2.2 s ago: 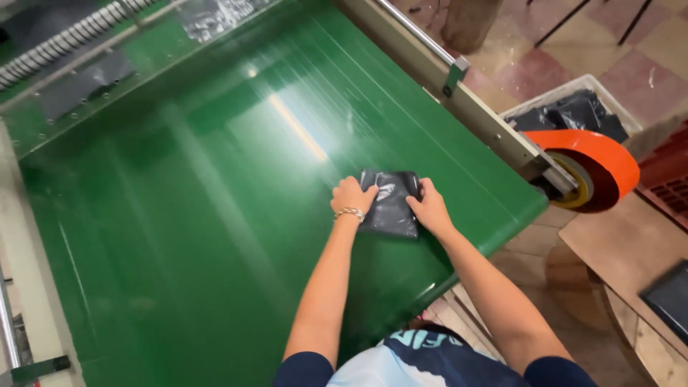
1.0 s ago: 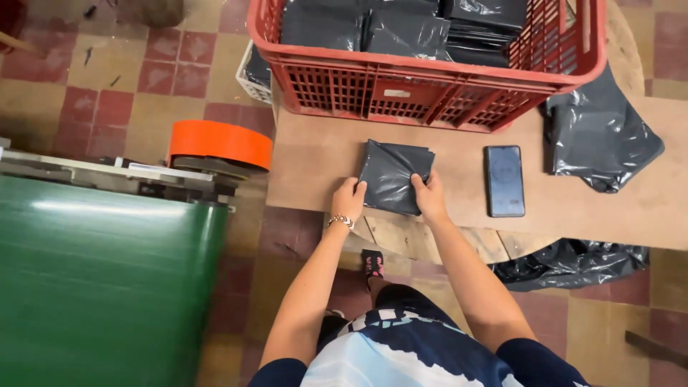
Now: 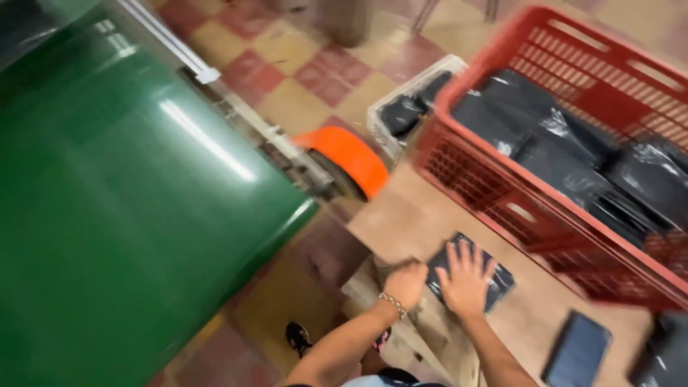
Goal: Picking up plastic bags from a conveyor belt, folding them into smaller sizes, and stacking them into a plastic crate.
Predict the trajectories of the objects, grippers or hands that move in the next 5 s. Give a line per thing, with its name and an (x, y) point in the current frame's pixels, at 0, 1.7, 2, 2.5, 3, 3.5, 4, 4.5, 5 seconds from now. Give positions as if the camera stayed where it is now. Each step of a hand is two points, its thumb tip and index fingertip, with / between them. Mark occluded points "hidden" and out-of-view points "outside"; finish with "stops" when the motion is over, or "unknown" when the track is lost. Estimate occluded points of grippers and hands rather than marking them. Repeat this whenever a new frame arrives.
small folded black plastic bag: (471, 274) hidden hidden hidden hidden (421, 277) stops
glossy black plastic bag: outside outside outside outside outside outside outside outside (135, 224)
left hand: (426, 279)/(421, 273) (74, 375)/(82, 364) (66, 356)/(59, 350) (74, 359)/(59, 353) (56, 373)/(45, 367) outside/(43, 384) outside/(61, 382) (36, 244)/(42, 241) (200, 232)/(183, 203)
right hand: (438, 269)/(450, 243) (154, 291)/(149, 273) (163, 285)/(159, 268) (148, 293)/(145, 278) (146, 299)/(144, 282) (153, 297)/(148, 280) (182, 280)/(187, 264) (203, 259)/(212, 244) (237, 248)/(279, 229)

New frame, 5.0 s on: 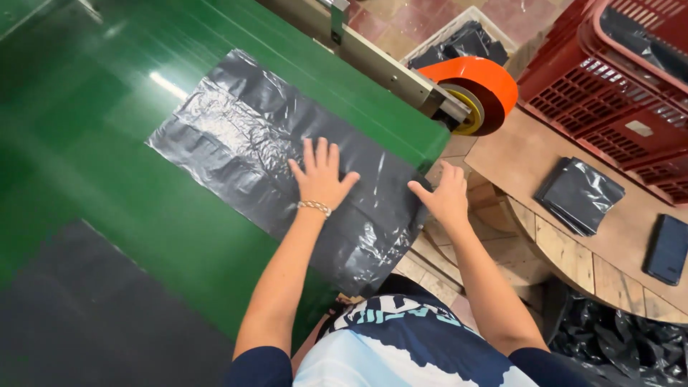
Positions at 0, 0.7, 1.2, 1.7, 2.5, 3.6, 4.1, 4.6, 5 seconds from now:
glossy black plastic bag: (292, 172) (237, 89) (213, 99) (209, 84) (198, 47) (222, 80) (194, 68) (167, 46) (200, 81)
left hand: (355, 176)/(334, 147) (385, 193)/(374, 166) (150, 180)/(202, 159) (199, 154)/(192, 166) (261, 130)/(258, 129) (240, 193)/(200, 190) (245, 204)/(241, 194) (278, 161)/(252, 144) (280, 180)/(241, 163)
right hand: (409, 185)/(442, 165) (407, 188)/(404, 191) (251, 54)/(238, 75) (260, 93)/(271, 63) (249, 63)/(263, 59) (316, 104)/(303, 97) (319, 105)/(307, 96) (303, 124)/(284, 113) (283, 140)/(269, 107)

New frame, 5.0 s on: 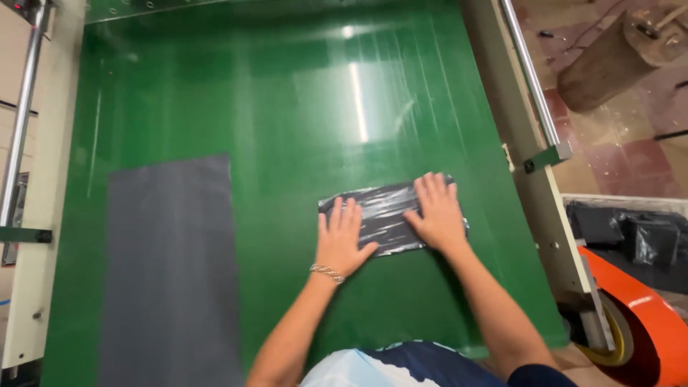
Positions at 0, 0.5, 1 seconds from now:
glossy black plastic bag: (389, 217) (398, 223) (415, 224)
left hand: (376, 247)/(359, 208) (376, 282)/(369, 279) (389, 214)/(375, 216)
right hand: (406, 214)/(418, 181) (379, 281)/(370, 258) (432, 235)/(431, 241)

